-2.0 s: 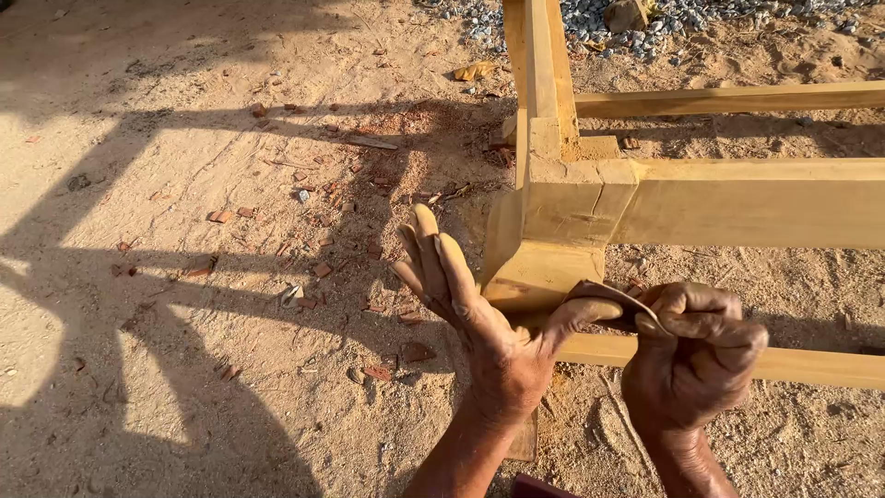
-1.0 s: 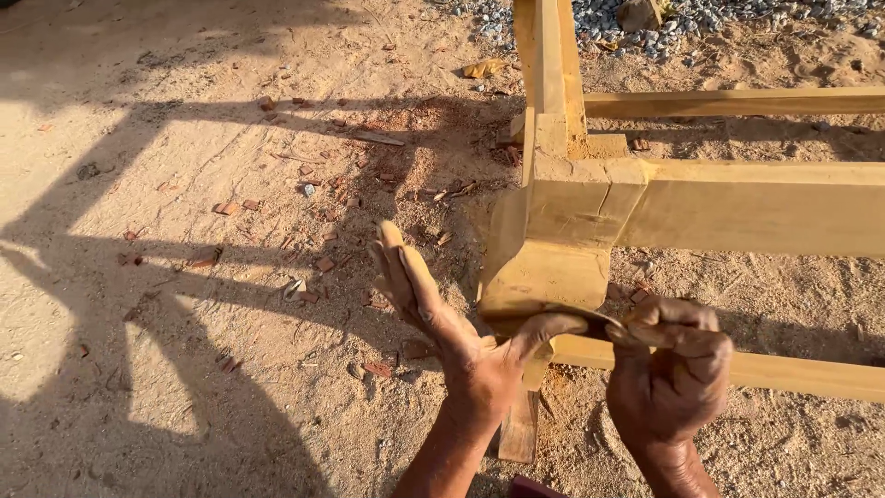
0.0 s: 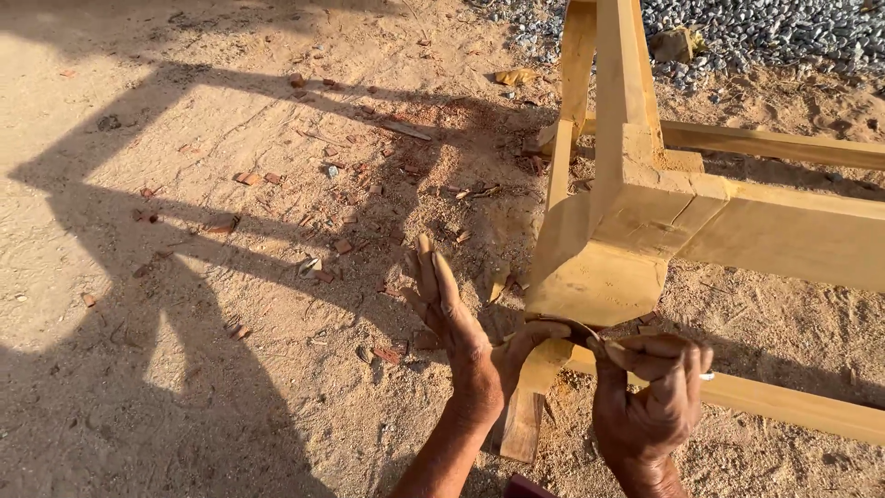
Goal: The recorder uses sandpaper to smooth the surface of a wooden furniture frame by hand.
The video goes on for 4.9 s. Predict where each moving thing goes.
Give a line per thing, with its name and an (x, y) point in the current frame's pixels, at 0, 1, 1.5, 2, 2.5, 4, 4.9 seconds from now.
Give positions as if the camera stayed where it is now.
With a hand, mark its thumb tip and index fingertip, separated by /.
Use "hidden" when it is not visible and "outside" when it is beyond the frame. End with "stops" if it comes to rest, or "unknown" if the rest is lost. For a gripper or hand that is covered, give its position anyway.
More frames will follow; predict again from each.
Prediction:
folded piece of sandpaper: (578, 333) (562, 328) (569, 324) (551, 324) (540, 345) (548, 346) (616, 339)
left hand: (559, 327)/(437, 259) (540, 323)/(427, 267) (545, 326)/(412, 255) (530, 327)/(414, 263) (521, 340)/(432, 282) (527, 340)/(440, 276) (591, 336)/(471, 256)
right hand: (597, 341)/(619, 355) (590, 336)/(605, 351) (607, 319)/(625, 351) (587, 318)/(612, 342) (566, 355)/(587, 371) (582, 367)/(599, 378) (637, 343)/(670, 370)

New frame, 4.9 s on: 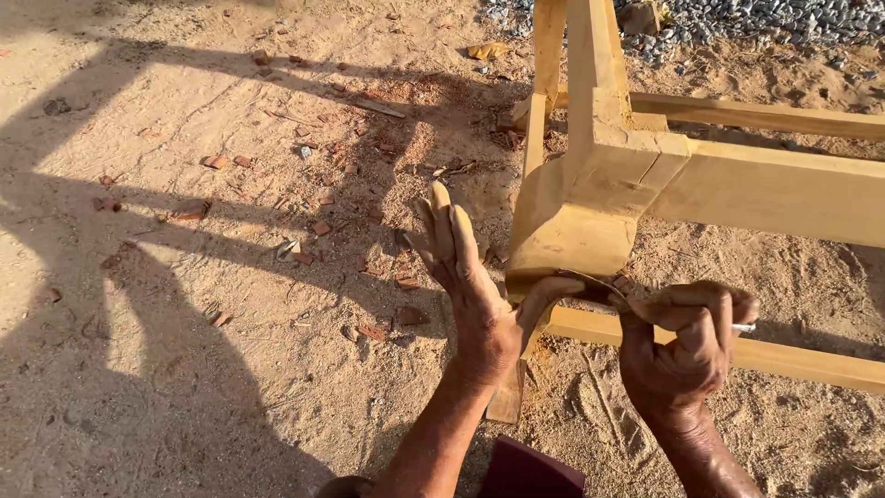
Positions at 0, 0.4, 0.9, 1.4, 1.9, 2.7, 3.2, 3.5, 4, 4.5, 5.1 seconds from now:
folded piece of sandpaper: (595, 288) (598, 296) (564, 311) (564, 311) (570, 294) (560, 295) (528, 318) (535, 311) (532, 312) (527, 323) (527, 302)
left hand: (572, 285)/(456, 212) (577, 297)/(474, 228) (553, 308)/(479, 249) (562, 314)/(477, 250) (544, 285)/(426, 224) (540, 302)/(442, 238) (512, 314)/(428, 266) (516, 310)/(418, 258) (508, 308)/(432, 261) (520, 322)/(444, 269) (510, 300)/(402, 241)
right hand: (614, 293)/(644, 316) (610, 303)/(641, 319) (582, 327)/(601, 331) (589, 320)/(613, 329) (592, 306)/(615, 321) (590, 303)/(612, 314) (551, 328)/(560, 334) (561, 310)/(576, 326) (559, 315)/(575, 323) (538, 338)/(561, 324) (543, 303)/(567, 323)

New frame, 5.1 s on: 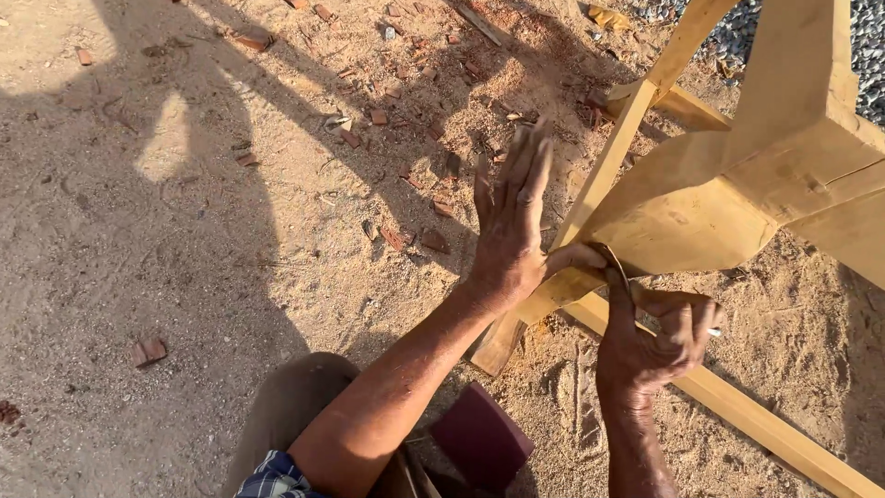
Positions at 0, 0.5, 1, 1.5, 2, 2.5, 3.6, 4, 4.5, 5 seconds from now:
folded piece of sandpaper: (613, 268) (574, 292) (575, 295) (632, 279) (615, 289) (572, 293) (567, 282) (565, 285) (565, 283) (544, 278)
left hand: (599, 259)/(542, 147) (557, 282)/(526, 200) (533, 258)/(536, 204) (625, 278)/(544, 156) (609, 294)/(550, 175) (566, 294)/(534, 203) (552, 272)/(523, 198) (526, 265)/(519, 202) (509, 252)/(522, 201) (536, 279)/(528, 251)
right hand: (614, 278)/(631, 306) (589, 304)/(631, 317) (585, 310)/(602, 319) (647, 307)/(663, 317) (644, 332)/(651, 319) (612, 319)/(634, 312) (573, 293)/(594, 302) (587, 305)/(605, 311) (581, 294)/(597, 301) (544, 295)/(566, 309)

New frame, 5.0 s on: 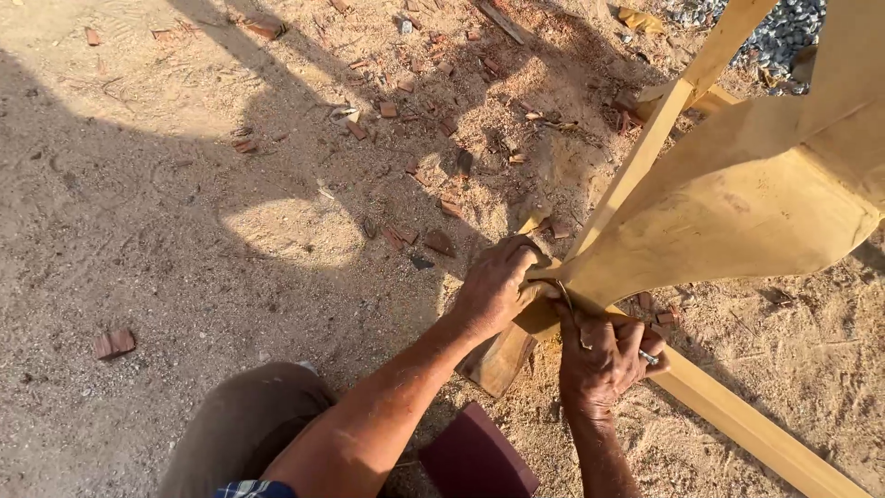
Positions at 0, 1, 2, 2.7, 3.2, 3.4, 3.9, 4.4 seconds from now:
folded piece of sandpaper: (559, 293) (598, 354) (679, 231) (681, 247) (725, 243) (732, 245) (765, 268) (643, 227)
left hand: (549, 294)/(540, 261) (558, 377)/(570, 365) (573, 255)/(556, 234) (566, 258)/(550, 241) (560, 235)/(552, 218) (599, 243)/(587, 209) (621, 241)/(616, 215) (617, 239)/(626, 213)
right hand: (558, 313)/(584, 331) (616, 375)/(618, 356) (675, 278)/(715, 225) (687, 292)/(709, 231) (760, 277)/(747, 214) (769, 278)/(765, 222) (843, 297)/(772, 238) (710, 273)/(671, 223)

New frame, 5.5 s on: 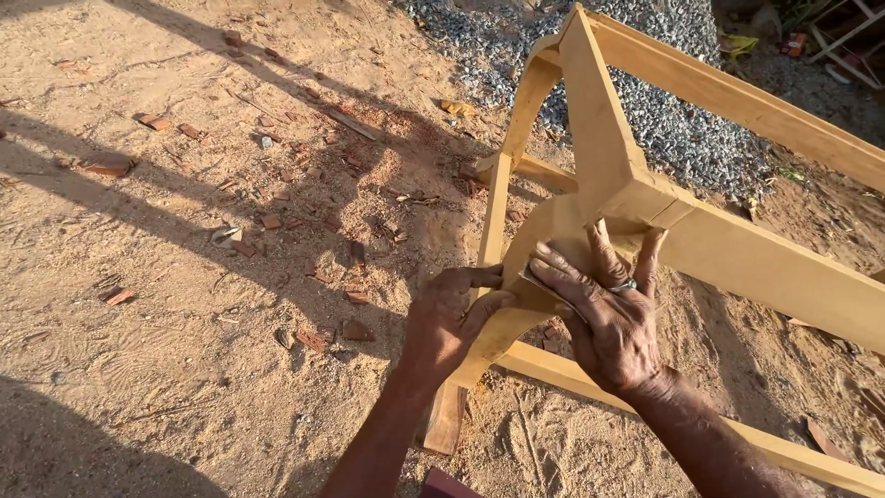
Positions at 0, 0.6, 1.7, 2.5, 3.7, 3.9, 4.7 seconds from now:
folded piece of sandpaper: (535, 278) (586, 283) (578, 276) (527, 275) (541, 258) (615, 289) (606, 423)
left hand: (514, 302)/(503, 283) (510, 300)/(497, 289) (506, 298)/(503, 293) (504, 293)/(492, 293) (510, 294)/(491, 292) (513, 298)/(497, 291) (609, 307)/(655, 268)
right hand: (569, 293)/(547, 270) (610, 297)/(583, 275) (595, 287)/(569, 266) (557, 295)/(526, 269) (577, 282)/(562, 246) (622, 301)/(611, 272) (606, 448)/(602, 417)

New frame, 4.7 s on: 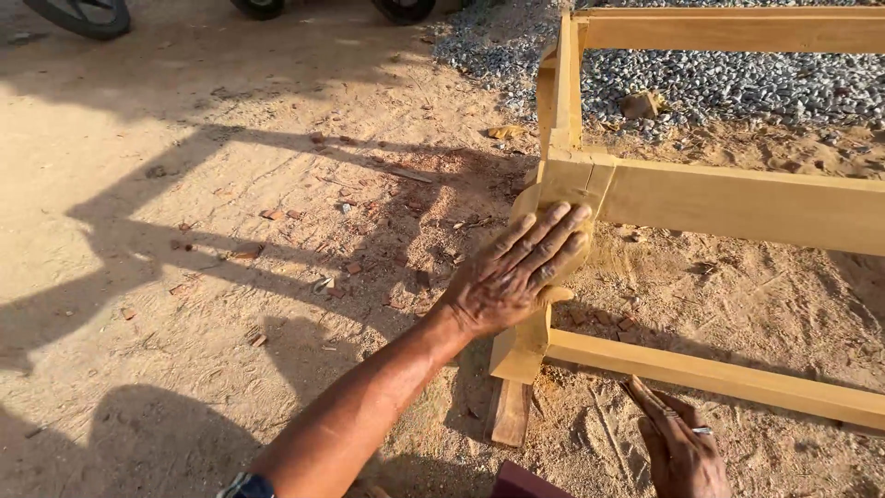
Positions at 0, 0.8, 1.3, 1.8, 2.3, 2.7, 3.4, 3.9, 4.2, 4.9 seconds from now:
folded piece of sandpaper: (640, 396) (641, 394) (641, 408) (634, 403) (630, 409) (637, 408) (549, 304) (507, 275) (522, 274) (529, 278)
left hand: (564, 274)/(585, 231) (541, 377)/(589, 358) (565, 279)/(598, 247) (578, 284)/(547, 225) (517, 369)/(531, 331) (590, 418)/(570, 413) (542, 301)/(531, 288) (499, 277)/(486, 279) (513, 284)/(500, 290) (515, 296)/(503, 304)
right hand: (642, 420)/(636, 390) (667, 399)/(650, 387) (665, 410)/(657, 402) (652, 406)/(647, 399) (648, 410)/(647, 409) (656, 420)/(660, 424) (576, 303)/(590, 285) (512, 267)/(577, 255) (530, 266)/(584, 249) (532, 271)/(571, 260)

